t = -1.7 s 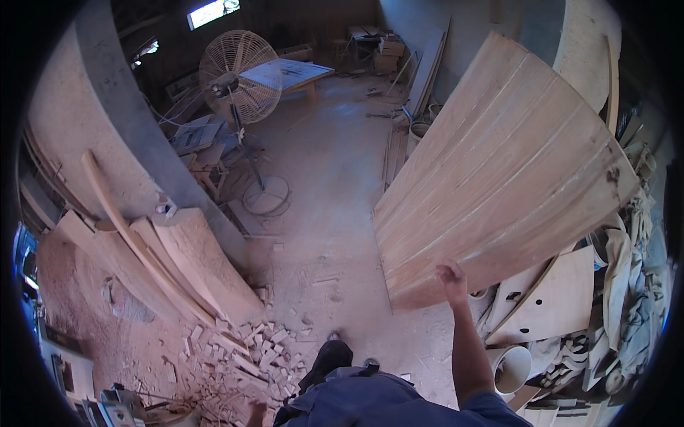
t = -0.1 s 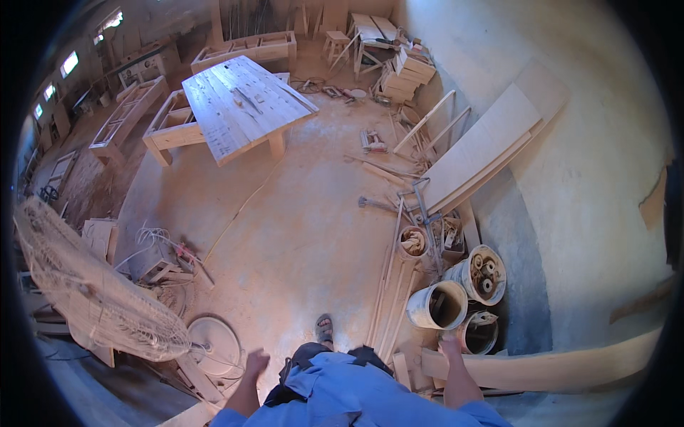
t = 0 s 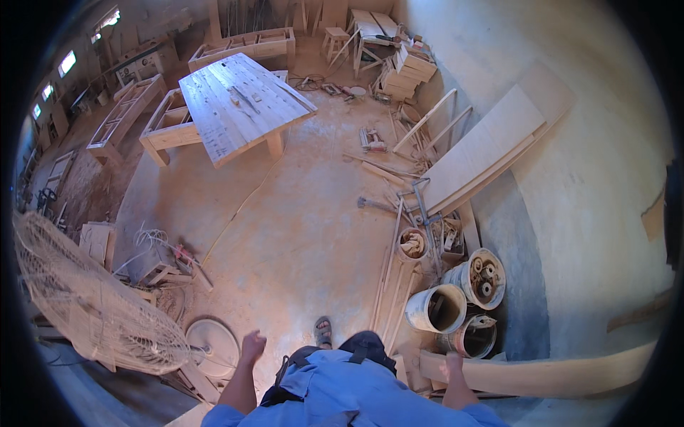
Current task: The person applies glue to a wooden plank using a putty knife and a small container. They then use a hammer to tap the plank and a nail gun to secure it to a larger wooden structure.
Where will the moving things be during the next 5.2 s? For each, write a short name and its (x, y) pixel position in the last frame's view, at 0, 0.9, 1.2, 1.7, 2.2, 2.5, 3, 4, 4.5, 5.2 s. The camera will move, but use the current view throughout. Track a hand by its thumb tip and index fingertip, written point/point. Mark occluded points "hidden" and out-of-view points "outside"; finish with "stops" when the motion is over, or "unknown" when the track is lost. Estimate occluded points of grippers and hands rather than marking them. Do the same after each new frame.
cut plastic glue jug: hidden hidden hidden (403, 37) (403, 37) (403, 37) (403, 37) (404, 39) (365, 19) (320, 36)
left hand: (262, 339)/(258, 331) (229, 280)/(228, 281) (228, 177)/(220, 181) (272, 119)/(267, 123) (297, 63)/(293, 66) (306, 53)/(303, 56) (303, 57)/(301, 59) (362, 36)/(358, 40) (367, 13)/(361, 8) (335, 13)/(328, 6)
right hand: (439, 360)/(439, 361) (378, 196)/(376, 194) (374, 208)/(374, 212) (378, 100)/(378, 101) (386, 106)/(384, 108) (379, 87)/(379, 90) (394, 38)/(395, 40) (402, 23)/(401, 21) (372, 7)/(369, 5) (328, 17)/(325, 18)

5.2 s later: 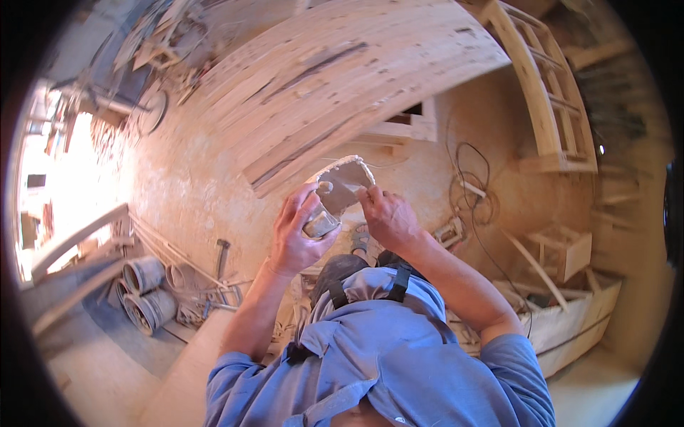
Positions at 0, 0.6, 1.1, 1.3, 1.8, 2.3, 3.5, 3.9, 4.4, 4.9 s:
cut plastic glue jug: (336, 193) (281, 166) (291, 147) (284, 147) (292, 145) (290, 148) (267, 133) (263, 130) stops
flat wooden glue spatula: (355, 189) (303, 138) (306, 133) (299, 131) (292, 137) (295, 147) (331, 144) (329, 146) (336, 141) (298, 168)
left hand: (336, 227)/(322, 197) (275, 164)/(262, 137) (284, 132)/(286, 111) (274, 134)/(278, 109) (269, 135)/(273, 112) (268, 138)/(275, 115) (255, 131)/(248, 109) (242, 129)/(239, 107) stops
right hand: (371, 211)/(371, 199) (318, 141)/(320, 144) (320, 133)/(321, 136) (312, 132)/(314, 135) (299, 139)/(300, 144) (306, 147)/(307, 154) (323, 166)/(333, 154) (323, 165)/(330, 153) (336, 152)/(340, 149) (288, 186)/(297, 178)

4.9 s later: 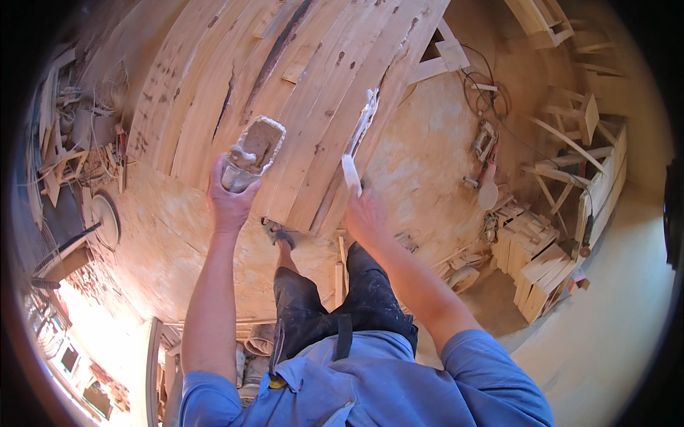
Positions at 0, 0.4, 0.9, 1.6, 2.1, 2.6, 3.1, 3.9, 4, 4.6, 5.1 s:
cut plastic glue jug: (252, 154) (262, 172) (263, 174) (260, 166) (262, 166) (261, 166) (261, 168) (264, 170) (263, 172) (254, 173) (260, 171)
flat wooden glue spatula: (352, 175) (330, 195) (300, 160) (310, 177) (346, 200) (356, 177) (358, 164) (301, 166) (293, 155) (278, 176) (281, 178)
left hand: (258, 181)/(229, 154) (261, 198)/(241, 160) (261, 205)/(246, 167) (255, 194)/(237, 154) (255, 194)/(237, 152) (255, 195)/(239, 154) (254, 194)/(240, 154) (259, 200)/(244, 160) stops
right hand: (357, 204)/(358, 187) (340, 217)/(341, 212) (307, 166)/(312, 166) (322, 194)/(319, 198) (347, 225)/(352, 209) (358, 207)/(361, 190) (350, 192)/(361, 176) (315, 187)/(315, 182) (306, 175)/(309, 174) (281, 170)/(292, 177) (295, 175)/(299, 183)

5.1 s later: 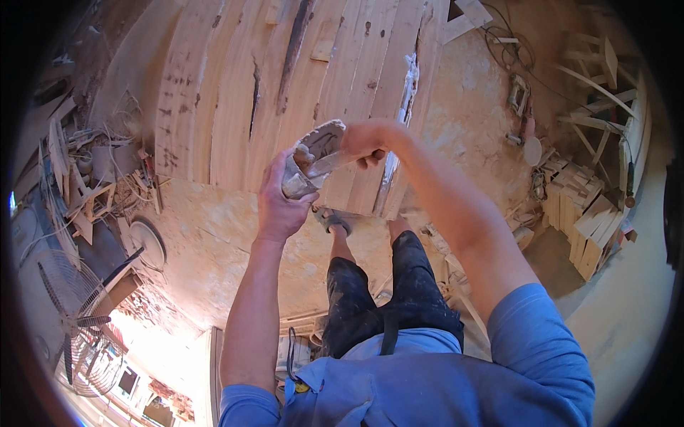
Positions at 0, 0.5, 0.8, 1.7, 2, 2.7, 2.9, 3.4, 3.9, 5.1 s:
flat wooden glue spatula: (332, 162) (407, 188) (389, 225) (426, 80) (417, 82) (385, 209) (381, 222) (377, 215) (419, 142) (416, 89)
right hand: (347, 157)/(353, 164) (421, 203)/(417, 192) (398, 248)/(396, 228) (439, 99)/(435, 94) (426, 99)/(429, 96) (380, 236)/(387, 216) (377, 247)/(384, 227) (368, 248)/(378, 226) (425, 169)/(427, 156) (433, 113)/(428, 93)

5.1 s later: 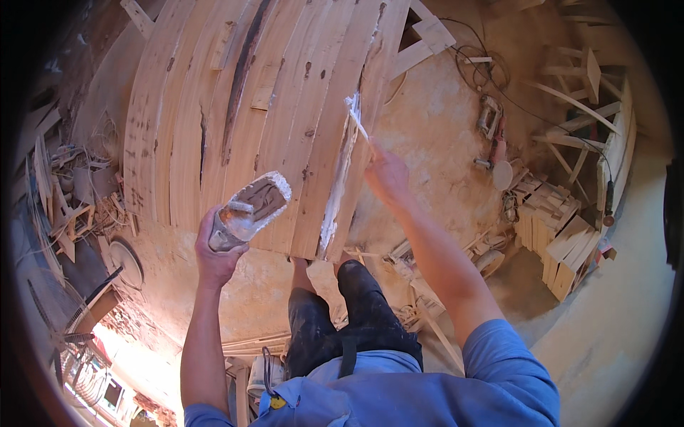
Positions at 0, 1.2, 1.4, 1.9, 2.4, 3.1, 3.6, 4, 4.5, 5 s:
cut plastic glue jug: (249, 210) (248, 210) (251, 207) (250, 207) (236, 192) stops
flat wooden glue spatula: (361, 128) (370, 113) (372, 103) (345, 200) (379, 109) (353, 173) (344, 203) (334, 241) (330, 257) (327, 264)
left hand: (245, 246)/(221, 207) (245, 247)/(221, 208) (246, 245)/(223, 206) (243, 244)/(222, 205) (226, 226)/(208, 180) (225, 225)/(209, 181) (228, 220)/(210, 176) stops
right hand: (378, 154)/(376, 131) (387, 135)/(376, 125) (385, 127)/(378, 116) (358, 223)/(352, 212) (399, 132)/(393, 122) (383, 185)/(374, 178) (350, 228)/(349, 224) (336, 262)/(339, 250) (324, 278)/(333, 267) (320, 286)/(328, 272)

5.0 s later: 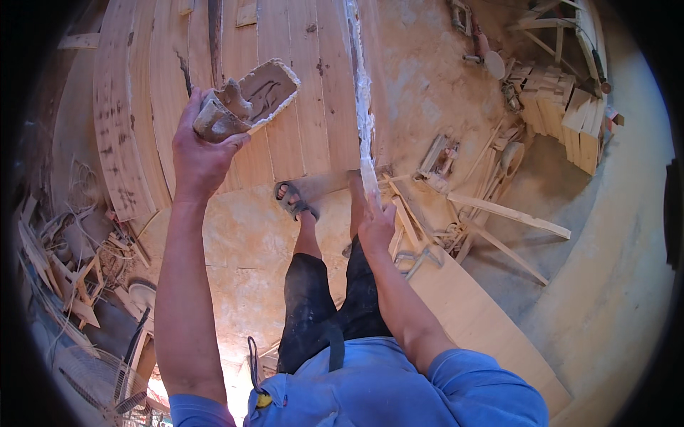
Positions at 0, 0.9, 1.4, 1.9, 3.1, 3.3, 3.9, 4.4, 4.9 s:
cut plastic glue jug: (246, 101) (262, 108) (255, 113) (261, 106) (257, 105) (252, 106) stops
flat wooden glue spatula: (370, 181) (325, 124) (313, 122) (301, 121) (404, 174) (389, 164) (387, 47) (389, 118) (390, 86)
left hand: (245, 132)/(204, 89) (256, 153)/(234, 102) (263, 163)/(243, 112) (262, 157)/(236, 107) (255, 146)/(224, 93) (252, 144)/(219, 91) (253, 137)/(212, 88) stops
right hand: (370, 211)/(374, 189) (355, 157)/(336, 134) (307, 116)/(308, 115) (332, 121)/(312, 114) (421, 202)/(410, 181) (419, 187)/(403, 168) (416, 60)/(397, 49) (417, 149)/(400, 125) (415, 109)/(399, 90)

